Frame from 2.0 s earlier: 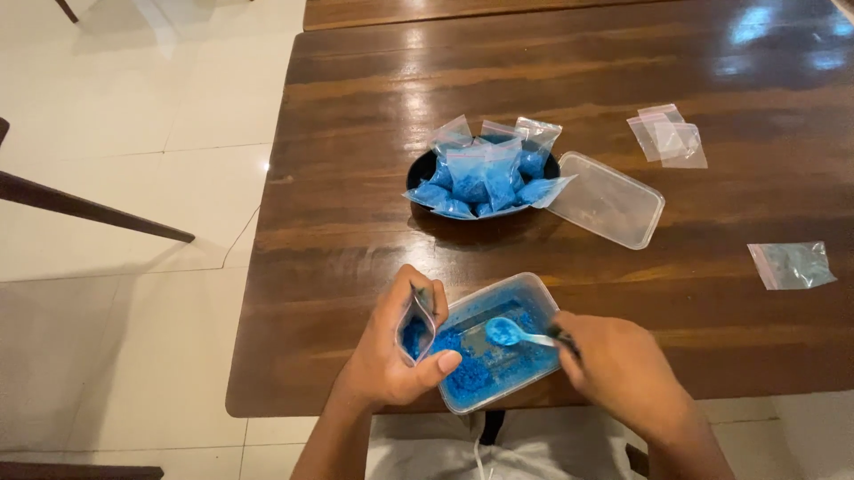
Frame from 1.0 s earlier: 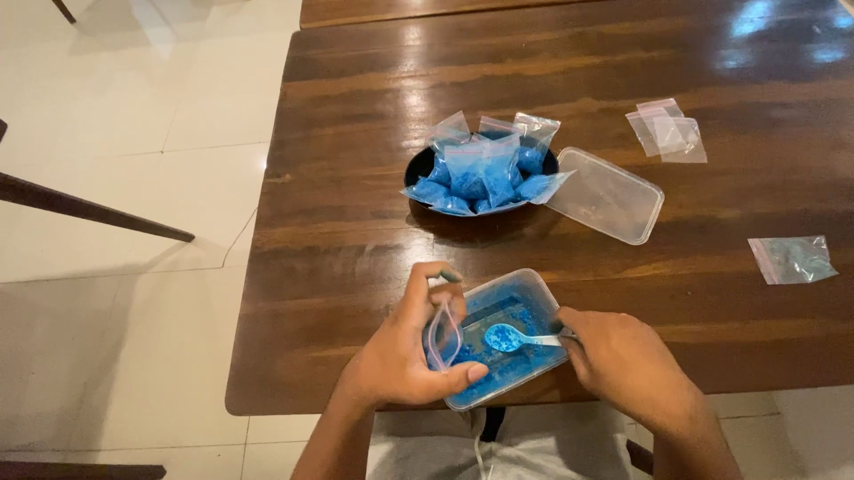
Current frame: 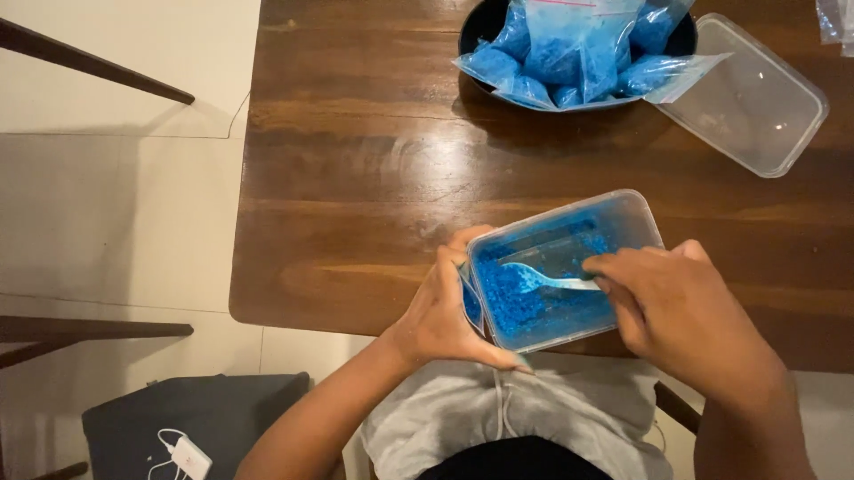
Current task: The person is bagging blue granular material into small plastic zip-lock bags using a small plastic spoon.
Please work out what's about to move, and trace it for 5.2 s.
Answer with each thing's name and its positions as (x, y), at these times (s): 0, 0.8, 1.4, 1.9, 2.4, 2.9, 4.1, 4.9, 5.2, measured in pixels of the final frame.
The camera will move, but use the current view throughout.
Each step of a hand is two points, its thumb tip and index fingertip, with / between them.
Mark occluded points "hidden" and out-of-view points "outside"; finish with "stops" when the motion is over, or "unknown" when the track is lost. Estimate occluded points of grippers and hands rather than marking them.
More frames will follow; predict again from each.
white plastic spoon: (560, 283) (586, 268) (628, 277) (628, 311) (644, 318) (702, 324) (641, 251) stops
clear plastic tub of blue granules: (563, 272) (580, 281) stops
small zip-lock bag with blue granules: (471, 301) (459, 306) (507, 293) (556, 300) (574, 314) (569, 348) (574, 294) (586, 283) (590, 301)
left hand: (522, 371)/(479, 258) (497, 337)/(456, 281) (546, 322)/(498, 275) (586, 326)/(543, 276) (611, 363)/(571, 293) (612, 420)/(591, 335) (614, 353)/(567, 267) (615, 307)/(595, 287) (603, 332)/(599, 282)
right hand: (604, 285)/(586, 278) (648, 275)/(635, 253) (709, 288)/(691, 278) (675, 328)/(672, 303) (680, 329)/(652, 331) (832, 352)/(759, 325) (733, 234)/(832, 198) (626, 271)/(621, 259) (636, 275)/(621, 290)

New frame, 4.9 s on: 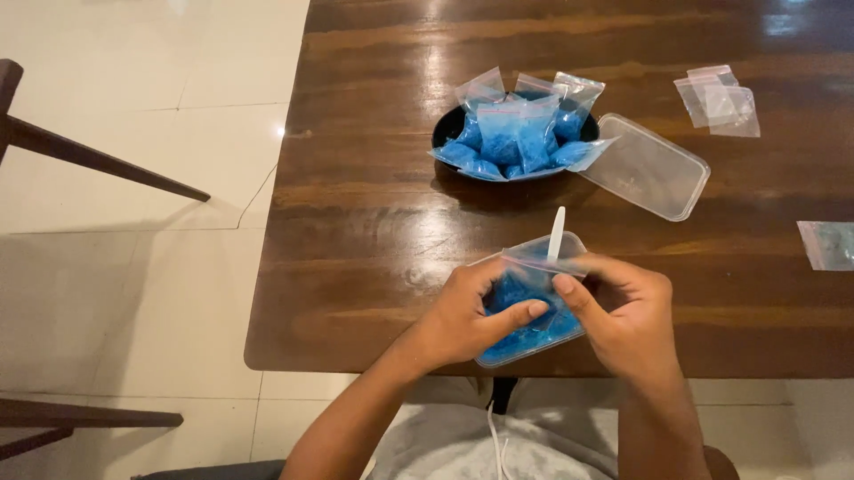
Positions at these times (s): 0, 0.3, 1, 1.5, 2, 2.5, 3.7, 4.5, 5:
clear plastic tub of blue granules: (528, 301) (528, 301) (528, 301) (528, 301) (528, 301) (533, 305) (541, 289) stops
small zip-lock bag with blue granules: (530, 291) (531, 300) (539, 304) (590, 184) (567, 115) stops
small clear zip-lock bag with blue residue: (829, 245) (829, 245) (829, 245) (829, 245) (829, 245) (836, 252) (589, 293) (534, 271) (523, 282)
left hand: (547, 300)/(535, 292) (539, 316)/(534, 285) (520, 281)/(525, 290) (451, 333)/(458, 307) (450, 349)/(448, 318) (517, 378)/(469, 286) (561, 298)/(564, 321) (556, 305)/(554, 307) (557, 313)/(549, 318)
right hand: (555, 278)/(552, 272) (557, 276)/(551, 290) (565, 285)/(560, 302) (612, 156)/(605, 168) (597, 69)/(606, 48) outside (616, 253)/(635, 239) (551, 317)/(564, 305) (557, 320)/(552, 305)

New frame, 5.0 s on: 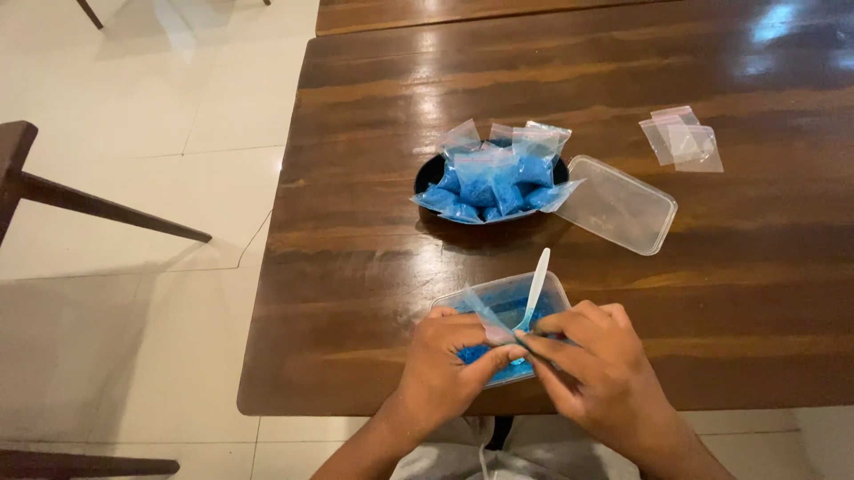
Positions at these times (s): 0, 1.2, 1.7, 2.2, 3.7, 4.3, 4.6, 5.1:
white plastic spoon: (531, 301) (531, 301) (531, 301) (531, 301) (531, 301) (533, 302) (547, 310) (524, 301)
clear plastic tub of blue granules: (504, 327) (504, 327) (504, 327) (504, 327) (504, 327) (502, 326) (500, 323) (485, 312)
small clear zip-lock bag with blue residue: (492, 320) (515, 322) (517, 362) (513, 355) (501, 356) (417, 351) (435, 356) (429, 368)
left hand: (524, 349)/(518, 354) (505, 348)/(482, 373) (546, 399)/(529, 329) (533, 381)/(497, 345) (513, 359)/(501, 326) (456, 384)/(417, 332) (482, 404)/(436, 300) (479, 362)/(447, 303)
right hand: (526, 356)/(519, 341) (548, 345)/(531, 319) (528, 373)/(532, 367) (532, 385)/(519, 364) (510, 394)/(498, 327) (524, 270)/(545, 248) (555, 288)/(555, 292) (568, 340)/(530, 314)

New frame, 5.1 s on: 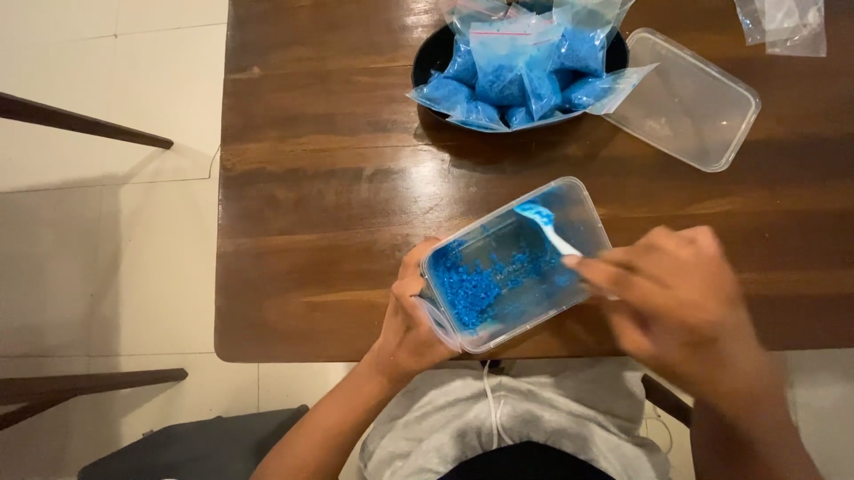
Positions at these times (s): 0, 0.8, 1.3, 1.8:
white plastic spoon: (560, 244) (570, 292) (542, 289) (538, 298)
clear plastic tub of blue granules: (515, 264) (521, 278) (513, 282) (513, 282)
small clear zip-lock bag with blue residue: (438, 321) (441, 335) (438, 339) (437, 327)
left hand: (501, 319)/(461, 247) (504, 322)/(446, 290) (494, 323)/(430, 303) (501, 345)/(437, 260)
right hand: (614, 293)/(572, 264) (582, 314)/(570, 302) (574, 276)/(566, 274) (565, 290)/(554, 293)

